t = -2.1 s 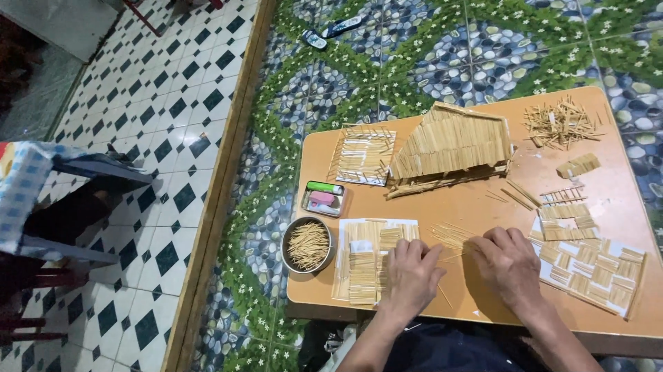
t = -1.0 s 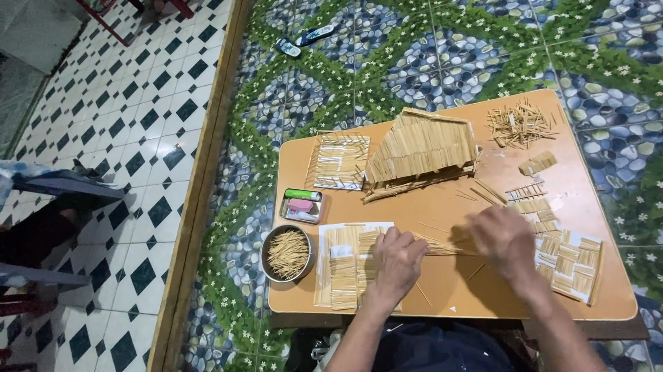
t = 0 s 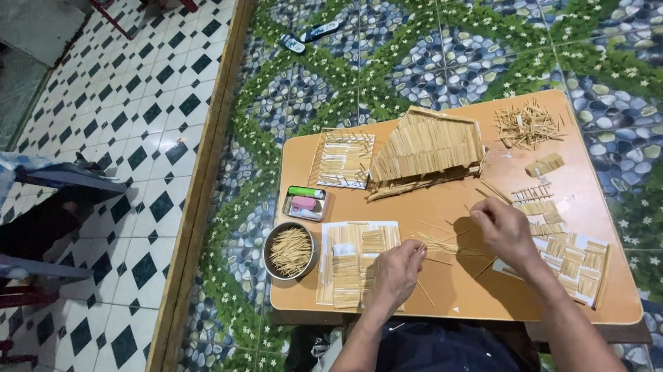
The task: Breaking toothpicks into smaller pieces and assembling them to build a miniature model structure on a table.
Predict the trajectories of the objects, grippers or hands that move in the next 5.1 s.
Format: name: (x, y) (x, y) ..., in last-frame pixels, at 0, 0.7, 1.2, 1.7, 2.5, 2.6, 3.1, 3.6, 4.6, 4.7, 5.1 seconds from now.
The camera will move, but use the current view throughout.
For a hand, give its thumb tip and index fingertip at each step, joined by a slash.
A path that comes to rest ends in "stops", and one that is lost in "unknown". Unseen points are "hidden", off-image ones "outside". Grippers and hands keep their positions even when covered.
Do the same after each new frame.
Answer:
small bunch of toothpicks: (426, 251) (432, 255) (441, 252) (436, 256) (439, 261) (440, 261) (452, 261) (441, 266) (280, 242) hidden hidden
left hand: (422, 251)/(424, 252) (429, 255)/(431, 255) (437, 258)/(440, 256) (440, 265)/(445, 262) (444, 272)/(440, 270) (445, 274)/(445, 271) (434, 266)/(444, 258) (438, 268)/(445, 265) (272, 249)/(282, 243) (288, 248)/(293, 248) (417, 286)/(423, 276)
right hand: (474, 213)/(473, 220) (540, 147)/(540, 149) (470, 230)/(464, 216) (443, 254)/(440, 247) (448, 254)/(445, 252) (448, 253)/(444, 250) (459, 247)/(454, 247) (441, 256)/(438, 258) (460, 257)/(458, 239) (455, 261)/(452, 243) (451, 246)/(448, 242)

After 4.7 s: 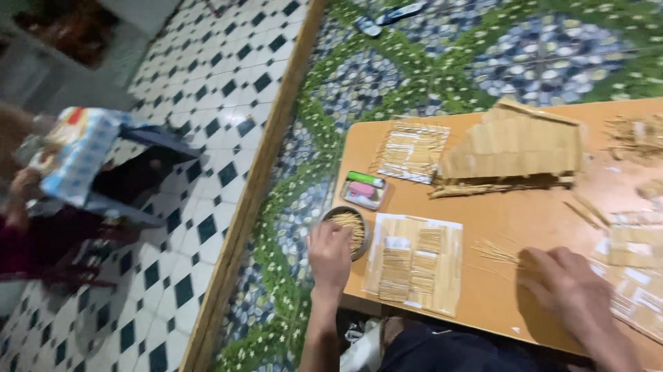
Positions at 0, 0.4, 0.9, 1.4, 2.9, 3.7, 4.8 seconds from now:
small bundle of toothpicks: hidden (498, 253) (509, 260) (500, 260) (504, 271) stops
left hand: (345, 231)/(350, 232) (475, 296)/(486, 286) (501, 272)/(495, 262) (484, 249)/(493, 253) (508, 283)/(506, 283) (508, 286)/(504, 284) (506, 290)/(502, 284)
right hand: (523, 278)/(523, 258) (521, 260)/(518, 255) (522, 257)/(525, 257) (512, 267)/(506, 272) (516, 267)/(512, 276) (508, 276)/(504, 278) (507, 278)/(503, 280)

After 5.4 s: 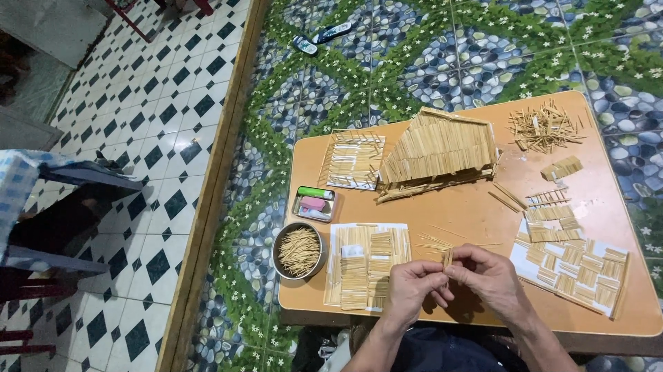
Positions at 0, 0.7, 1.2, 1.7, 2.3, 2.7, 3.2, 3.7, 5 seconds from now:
small bundle of toothpicks: (448, 259) (437, 270) (285, 243) hidden hidden hidden hidden hidden hidden
thin bunch of toothpicks: (436, 242) (436, 242) (436, 242) (436, 242) hidden hidden hidden (422, 244) (412, 270)
left hand: (448, 275)/(450, 270) (438, 281)/(441, 277) (280, 249)/(287, 243) (392, 269)/(390, 264) (404, 280)/(401, 265) (407, 281)/(398, 268) (397, 259)/(394, 253) (418, 251)/(416, 250) (402, 265)/(399, 271)
right hand: (448, 270)/(446, 262) (440, 277)/(433, 253) (459, 266)/(455, 253) (430, 271)/(435, 250) (427, 243)/(430, 257) (417, 245)/(417, 245) (426, 242)/(425, 242) (429, 249)/(429, 251) (456, 253)/(457, 251)

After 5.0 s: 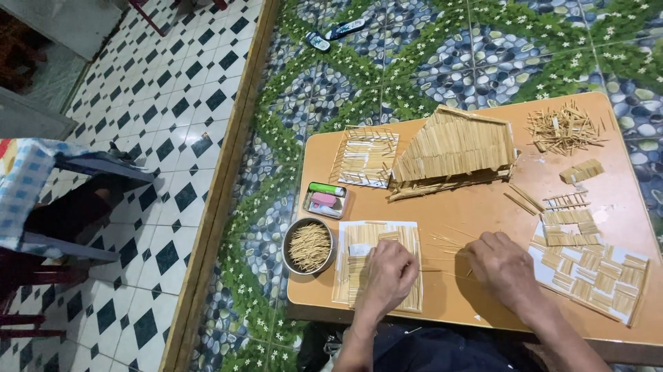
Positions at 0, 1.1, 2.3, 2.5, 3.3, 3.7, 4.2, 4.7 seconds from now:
thin bunch of toothpicks: (425, 269) (452, 240) (460, 255) (461, 257) (460, 261) (457, 261) stops
left hand: (414, 263)/(411, 269) (453, 244)/(453, 242) (456, 248)/(456, 252) (460, 255)/(462, 256) (455, 262)/(463, 257) (456, 268)/(459, 269) (447, 264)/(450, 259) (455, 272)/(455, 266)
right hand: (469, 253)/(470, 251) (453, 244)/(455, 245) (466, 251)/(462, 253) (466, 253)/(460, 251) (463, 250)/(462, 255) (457, 261)/(454, 266) (459, 260)/(456, 263) (456, 264)/(455, 271)

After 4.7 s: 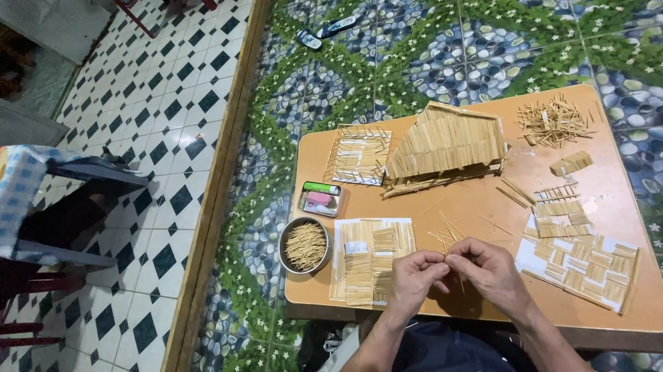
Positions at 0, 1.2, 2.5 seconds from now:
thin bunch of toothpicks: (449, 259) hidden (296, 237)
left hand: (449, 267)/(448, 261) (394, 260)/(401, 256) (292, 238)/(295, 241)
right hand: (449, 258)/(448, 265) (456, 258)/(449, 246) (479, 254)/(475, 252)

